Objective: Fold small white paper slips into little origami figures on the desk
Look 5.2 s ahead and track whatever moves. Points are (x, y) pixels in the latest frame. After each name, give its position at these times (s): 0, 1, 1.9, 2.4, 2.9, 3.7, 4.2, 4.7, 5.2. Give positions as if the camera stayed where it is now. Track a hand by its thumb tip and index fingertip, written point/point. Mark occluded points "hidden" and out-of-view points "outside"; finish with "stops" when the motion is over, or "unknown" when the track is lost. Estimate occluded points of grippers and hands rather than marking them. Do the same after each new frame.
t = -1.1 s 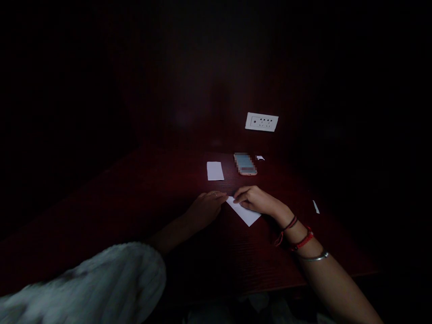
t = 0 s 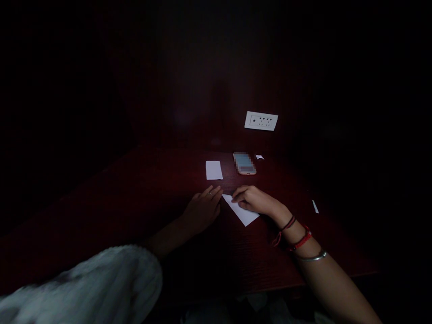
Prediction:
white paper slip: (242, 211) (242, 212) (241, 214) (241, 214) (243, 215) (240, 219) (239, 218) (239, 218) (231, 192)
left hand: (219, 205)/(224, 192) (218, 209)/(228, 198) (219, 209)/(228, 200) (220, 207)/(228, 197) (220, 209)/(229, 199) (218, 210)/(227, 202) (217, 211)/(227, 201) (217, 211)/(227, 202) (217, 208)/(219, 204)
right hand: (240, 203)/(232, 204) (239, 203)/(231, 204) (239, 205)/(231, 206) (238, 205)/(231, 206) (238, 206)/(233, 204) (234, 209)/(225, 202) (236, 206)/(231, 204) (246, 208)/(250, 211) (246, 202)/(244, 198)

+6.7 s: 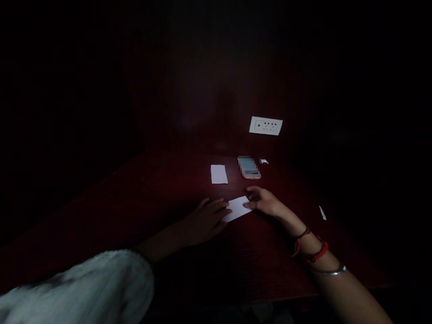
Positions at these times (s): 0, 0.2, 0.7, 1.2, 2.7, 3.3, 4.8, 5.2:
white paper slip: (237, 208) (237, 208) (238, 208) (239, 207) (232, 212) (231, 214) stops
right hand: (247, 206)/(247, 190) (246, 204)/(245, 192) (246, 207)/(243, 192) (246, 201)/(246, 183) (246, 216)/(236, 219) (247, 218)/(237, 221) (241, 216)/(232, 209) (241, 216)/(232, 210)

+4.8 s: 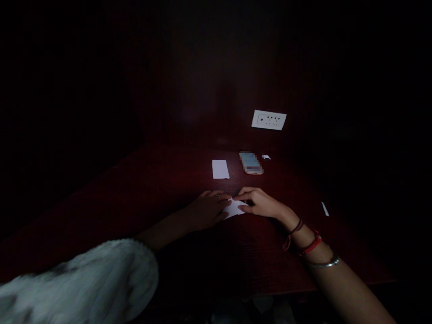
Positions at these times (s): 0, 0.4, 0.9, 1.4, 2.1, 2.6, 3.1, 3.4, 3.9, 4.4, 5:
white paper slip: (234, 208) (234, 208) (236, 207) (235, 207) (236, 212) (231, 219) stops
left hand: (228, 214)/(234, 204) (229, 213)/(234, 204) (228, 211)/(234, 204) (228, 213)/(234, 199) (231, 221)/(236, 220) (230, 216)/(234, 204) (228, 217)/(231, 210) (228, 214)/(230, 210) (227, 209)/(229, 210) (228, 210)/(234, 212) (223, 212)/(234, 215)
right hand: (242, 208)/(233, 201) (241, 207)/(233, 202) (254, 209)/(255, 212) (244, 208)/(242, 200) (248, 207)/(239, 208) (239, 219)/(237, 209) (239, 215)/(236, 209) (238, 212)/(236, 210) (239, 209)/(234, 212) (242, 213)/(237, 216) (246, 215)/(237, 216)

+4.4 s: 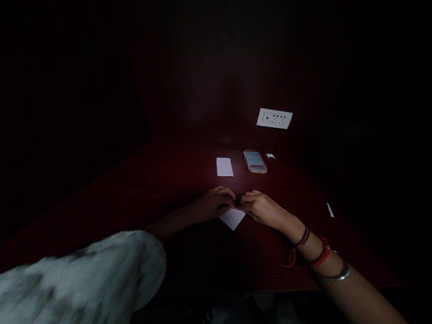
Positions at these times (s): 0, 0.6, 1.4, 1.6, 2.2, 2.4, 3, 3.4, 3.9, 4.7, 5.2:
white paper slip: (233, 218) (232, 218) (231, 217) (230, 216) (230, 216) (229, 216) (228, 213) (227, 212) (225, 206) (230, 212) (232, 206)
left hand: (231, 208)/(236, 210) (226, 209)/(237, 213) (223, 208)/(234, 213) (226, 209)/(234, 212) (232, 208)/(233, 207) (231, 207)/(231, 207) (231, 202)/(232, 203) (230, 201)/(231, 203) (226, 196)/(226, 198) (227, 203)/(230, 205) (228, 198)/(234, 195)
right hand: (244, 211)/(239, 213) (248, 213)/(240, 214) (255, 209)/(249, 212) (244, 206)/(241, 204) (242, 208)/(240, 210) (242, 206)/(239, 209) (237, 204)/(235, 205) (239, 203)/(238, 205) (243, 199)/(241, 199) (245, 204)/(243, 208) (244, 200)/(242, 203)

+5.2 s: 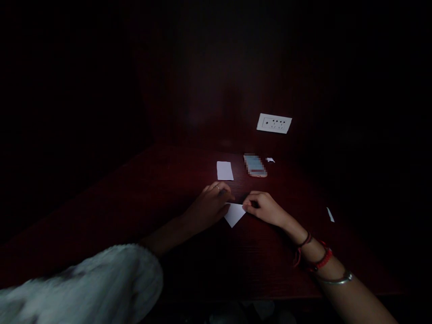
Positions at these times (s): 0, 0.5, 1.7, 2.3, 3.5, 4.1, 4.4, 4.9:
white paper slip: (234, 213) (232, 202) (231, 216) (230, 214) (227, 213) (236, 213) (239, 212) (241, 214)
left hand: (230, 206)/(236, 202) (233, 221)/(241, 213) (228, 209)/(234, 206) (233, 207)/(235, 204) (227, 203)/(230, 206) (231, 213)/(235, 209) (233, 219)/(241, 215) (235, 220)/(242, 217)

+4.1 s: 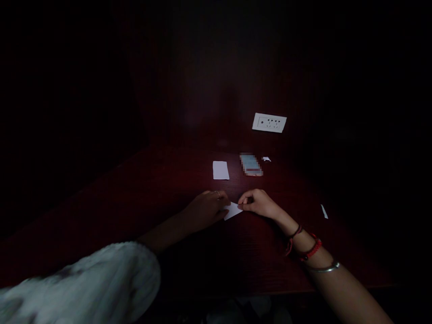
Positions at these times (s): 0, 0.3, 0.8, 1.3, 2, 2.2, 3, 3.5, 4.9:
left hand: (227, 210)/(231, 206) (229, 216)/(236, 212) (231, 217)/(238, 214) (231, 216)/(237, 214) stops
right hand: (240, 207)/(238, 206) (239, 205)/(240, 205) (240, 205)/(244, 206) (239, 205)/(241, 206) (235, 205)/(240, 208) (234, 205)/(240, 207) (240, 205)/(241, 207) (241, 204)/(243, 207) (245, 206)/(248, 210)

